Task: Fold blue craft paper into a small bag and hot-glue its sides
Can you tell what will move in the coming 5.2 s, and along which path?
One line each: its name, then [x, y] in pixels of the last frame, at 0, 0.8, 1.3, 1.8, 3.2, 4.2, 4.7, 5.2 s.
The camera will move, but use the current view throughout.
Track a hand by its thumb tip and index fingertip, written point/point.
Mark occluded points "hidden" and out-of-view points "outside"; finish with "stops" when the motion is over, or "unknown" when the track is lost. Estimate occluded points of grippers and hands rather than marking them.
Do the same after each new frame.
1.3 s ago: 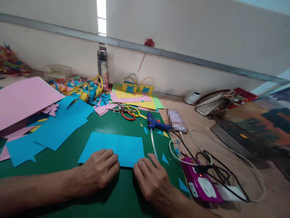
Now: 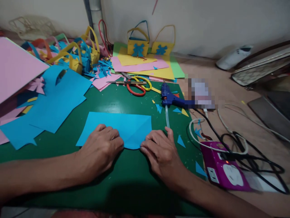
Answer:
left hand: [122, 143]/[119, 150] [119, 140]/[115, 143] stops
right hand: [143, 143]/[142, 150] [143, 139]/[146, 147] [144, 139]/[146, 147] [152, 140]/[152, 147] [144, 150]/[130, 143] [154, 143]/[151, 148] [147, 141]/[149, 146] [150, 141]/[151, 146]

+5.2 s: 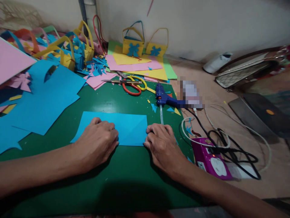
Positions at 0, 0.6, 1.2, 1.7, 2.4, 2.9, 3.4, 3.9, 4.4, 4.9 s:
blue rectangular craft paper: [112, 128] [113, 128] [113, 128] [112, 129] [113, 128] [113, 129] [118, 128] [117, 127] [119, 126] [118, 124]
left hand: [117, 139]/[110, 144] [114, 140]/[121, 142] [118, 144]/[127, 144] [116, 144]/[128, 144] [116, 143]/[130, 144] [117, 142]/[127, 144] [122, 140]/[119, 146] [103, 141]/[102, 145] [87, 136]/[85, 141] [86, 136]/[83, 144]
right hand: [147, 139]/[147, 145] [148, 139]/[135, 135] [150, 147]/[139, 141] [159, 149]/[150, 139] [158, 152]/[148, 142] [139, 147]/[137, 145] [135, 142]/[134, 147] [125, 141]/[125, 145] [126, 135]/[126, 142] [122, 134]/[124, 142]

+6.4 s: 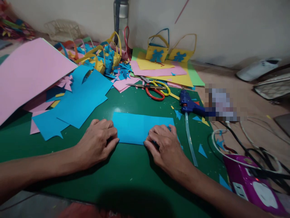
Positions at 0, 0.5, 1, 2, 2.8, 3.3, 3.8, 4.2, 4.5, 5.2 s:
left hand: [117, 135]/[112, 142] [116, 135]/[112, 141] [115, 134]/[110, 141] [122, 142]/[142, 144] [102, 138]/[118, 139] [91, 132]/[104, 132] [132, 160]/[133, 147] [135, 173]/[143, 145] [141, 181]/[148, 145] [120, 169]/[122, 139]
right hand: [146, 138]/[148, 146] [146, 138]/[149, 146] [147, 138]/[149, 145] [146, 140]/[147, 142] [146, 139]/[147, 142] [146, 139]/[147, 141] [147, 140]/[147, 144] [165, 149]/[155, 145] [169, 154]/[157, 146] [169, 153]/[157, 145]

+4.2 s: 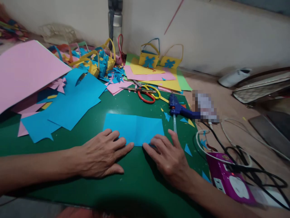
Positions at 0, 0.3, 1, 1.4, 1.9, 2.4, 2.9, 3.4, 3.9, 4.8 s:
blue rectangular craft paper: [135, 130] [135, 131] [134, 131] [134, 131] [133, 130] [132, 131] [132, 131] [133, 133] [129, 134] [130, 134]
left hand: [125, 172]/[133, 145] [131, 179]/[138, 145] [111, 169]/[114, 140] [105, 165]/[106, 140] [105, 164]/[106, 139] [101, 166]/[107, 143] [99, 161]/[105, 149] [132, 159]/[137, 148] [139, 170]/[141, 150] [135, 163]/[140, 150]
right hand: [153, 148]/[144, 145] [156, 153]/[146, 146] [156, 152]/[147, 145] [142, 151]/[131, 143] [122, 147]/[111, 141] [116, 147]/[107, 141] [162, 151]/[146, 145] [168, 147]/[156, 139] [150, 146]/[154, 144] [172, 151]/[162, 145]

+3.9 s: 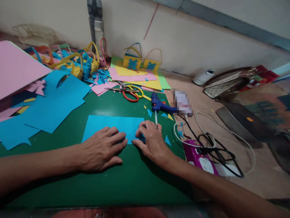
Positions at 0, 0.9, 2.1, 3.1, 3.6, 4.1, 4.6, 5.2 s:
blue rectangular craft paper: [115, 130] [115, 130] [115, 130] [115, 130] [115, 130] [118, 126] [119, 123] [118, 122]
left hand: [123, 162]/[126, 144] [121, 156]/[125, 145] [121, 156]/[125, 144] [121, 156]/[125, 144] [119, 151]/[124, 143] [112, 136]/[118, 134] [122, 157]/[125, 144] [120, 157]/[125, 145]
right hand: [134, 140]/[138, 138] [152, 141]/[144, 137] [140, 145]/[138, 151] [152, 147]/[148, 152] [137, 145]/[134, 149] [145, 153]/[139, 145] [135, 149]/[128, 146] [132, 142]/[134, 149]

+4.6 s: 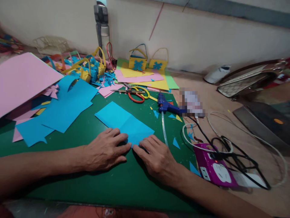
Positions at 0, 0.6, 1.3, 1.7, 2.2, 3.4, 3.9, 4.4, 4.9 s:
left hand: [127, 159]/[130, 146] [125, 158]/[131, 147] [123, 157]/[127, 149] [125, 164]/[132, 146] [125, 166]/[131, 146] [126, 167]/[131, 144] [126, 177]/[131, 145] [126, 171]/[130, 145] [126, 166]/[130, 145]
right hand: [141, 151]/[134, 148] [137, 144]/[140, 151] [136, 134]/[138, 140] [135, 134]/[138, 140] [139, 133]/[138, 139] [138, 133]/[139, 138] [143, 136]/[138, 134] [141, 142]/[135, 136] [142, 143]/[135, 137]

